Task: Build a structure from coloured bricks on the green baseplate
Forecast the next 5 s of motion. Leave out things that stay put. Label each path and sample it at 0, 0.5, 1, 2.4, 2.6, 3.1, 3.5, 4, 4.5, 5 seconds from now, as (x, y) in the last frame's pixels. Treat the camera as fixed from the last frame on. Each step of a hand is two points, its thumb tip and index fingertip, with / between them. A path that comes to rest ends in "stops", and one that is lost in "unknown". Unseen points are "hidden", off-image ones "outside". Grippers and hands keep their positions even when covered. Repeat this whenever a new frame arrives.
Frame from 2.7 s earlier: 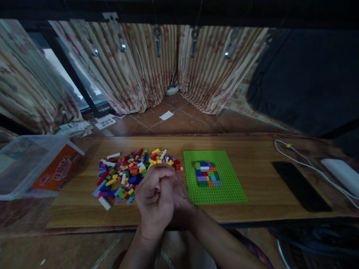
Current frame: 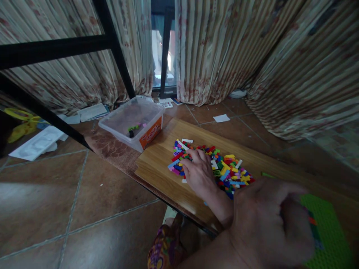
dark green brick: hidden hidden hidden hidden (307, 219) (338, 228) (326, 226) (310, 223) (295, 209) (295, 210)
left hand: (297, 202)/(320, 199) (296, 203)/(323, 202) (313, 216)/(340, 214) (341, 221)/outside (298, 191)/(293, 186) (336, 221)/(330, 215) (322, 219)/(322, 212) (287, 206)/(287, 204) (285, 209)/(287, 208) (285, 210)/(287, 210)
right hand: (186, 165)/(181, 165) (195, 169)/(189, 168) (242, 176)/(240, 170) unknown

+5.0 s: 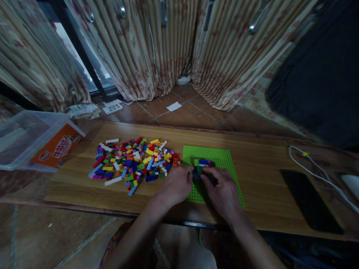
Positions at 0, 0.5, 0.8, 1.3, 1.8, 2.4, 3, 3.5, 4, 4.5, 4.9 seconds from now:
dark green brick: (199, 170) (196, 171) (197, 172) (197, 169) (203, 169) (203, 169) (203, 168) (197, 169) (164, 179) stops
left hand: (191, 174)/(198, 172) (192, 176)/(197, 172) (193, 176)/(197, 173) (196, 177)/(202, 175) (195, 175)/(198, 169) (196, 176)/(200, 168) (191, 169)/(196, 164) (150, 143)/(150, 139) (116, 142)/(118, 138) (129, 160)/(132, 152) (135, 160)/(136, 153)
right hand: (203, 175)/(201, 171) (201, 176)/(198, 172) (202, 176)/(198, 172) (202, 175)/(200, 171) (210, 172)/(204, 167) (209, 171)/(205, 167) (209, 171)/(207, 165) (200, 173)/(198, 170) (164, 183)/(162, 182) (162, 174)/(160, 176) (162, 175)/(160, 176)

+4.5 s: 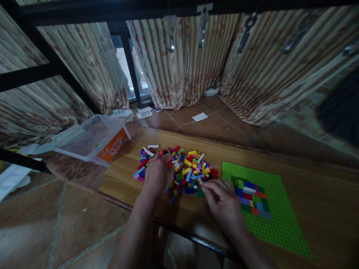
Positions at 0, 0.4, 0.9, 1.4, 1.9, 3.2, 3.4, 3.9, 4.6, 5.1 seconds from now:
white brick: hidden hidden (199, 164) (226, 176) (223, 181) (218, 180) (217, 180) (208, 175) (233, 185) (271, 189)
left hand: (170, 166)/(173, 159) (175, 167)/(176, 160) (203, 170)/(199, 161) (230, 181)/(230, 174) (225, 183)/(223, 183) (228, 184)/(222, 184) (226, 184)/(220, 183) (216, 175)/(207, 167) (237, 188)/(232, 184) (248, 192)/(246, 184)
right hand: (204, 188)/(202, 189) (205, 188)/(202, 189) (214, 181)/(210, 178) (229, 179)/(227, 175) (229, 180)/(223, 176) (224, 180)/(219, 188) (225, 180)/(220, 188) (210, 183)/(205, 181) (239, 192)/(234, 184) (277, 195)/(271, 193)

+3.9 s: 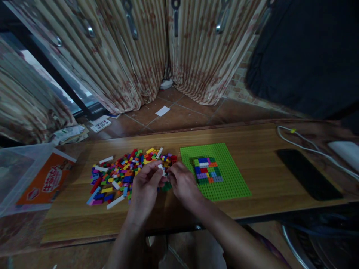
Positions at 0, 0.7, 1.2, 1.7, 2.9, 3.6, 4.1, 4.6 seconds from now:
white brick: (162, 170) (184, 170) (216, 160) (213, 158) (204, 166) (204, 165) (202, 165) (201, 165)
left hand: (166, 169)/(161, 163) (186, 172)/(183, 170) (199, 171)/(198, 164) (198, 170)/(195, 161) (197, 173)/(195, 160) (194, 170)/(193, 159) (196, 172)/(195, 161) (195, 173)/(196, 162)
right hand: (170, 175)/(165, 176) (190, 175)/(184, 169) (220, 163)/(217, 163) (219, 157)/(214, 160) (209, 167)/(205, 169) (216, 158)/(216, 153) (205, 161)/(208, 154) (203, 162)/(207, 155)

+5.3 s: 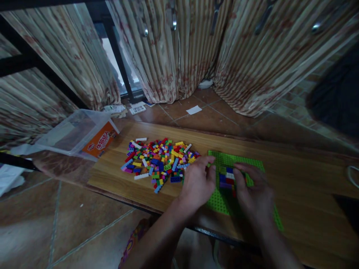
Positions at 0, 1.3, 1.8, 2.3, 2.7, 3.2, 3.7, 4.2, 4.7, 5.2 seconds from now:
light blue long brick: (175, 164) (223, 177) (224, 177) (225, 180) (226, 178) (226, 178) (226, 178) (226, 178) (226, 182) (226, 182)
left hand: (212, 166)/(216, 160) (219, 182)/(223, 178) (224, 184)/(223, 172) (223, 176)/(221, 170) (226, 181)/(223, 170) (227, 182)/(223, 172) (226, 182)/(222, 172) (226, 183)/(222, 174) (218, 171)/(218, 165) (214, 171)/(217, 166)
right hand: (237, 171)/(234, 168) (265, 169)/(257, 167) (265, 171)/(257, 169) (261, 172)/(253, 169) (254, 172)/(246, 170) (246, 174)/(241, 170) (244, 175)/(237, 171) (243, 174)/(236, 170) (245, 172)/(240, 170) (225, 185)/(226, 184)

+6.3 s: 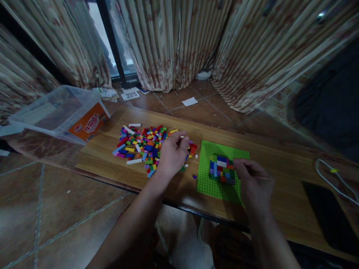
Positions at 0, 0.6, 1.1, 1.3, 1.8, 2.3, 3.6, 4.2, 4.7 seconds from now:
small white brick: hidden hidden hidden hidden hidden hidden (230, 164) (246, 161) (235, 162)
left hand: (187, 139)/(190, 135) (153, 125)/(152, 123) (163, 137)/(166, 132) (179, 138)/(181, 130) (184, 135)/(184, 136) (183, 139)/(183, 144) (233, 159)/(226, 169) (217, 153)/(216, 153) (213, 160)/(213, 157)
right hand: (233, 161)/(233, 163) (185, 169)/(182, 166) (187, 157)/(185, 154) (192, 154)/(189, 151) (241, 151)/(237, 151) (256, 156)/(250, 155) (232, 168)/(224, 164) (250, 166)/(245, 166) (238, 166)/(234, 168)

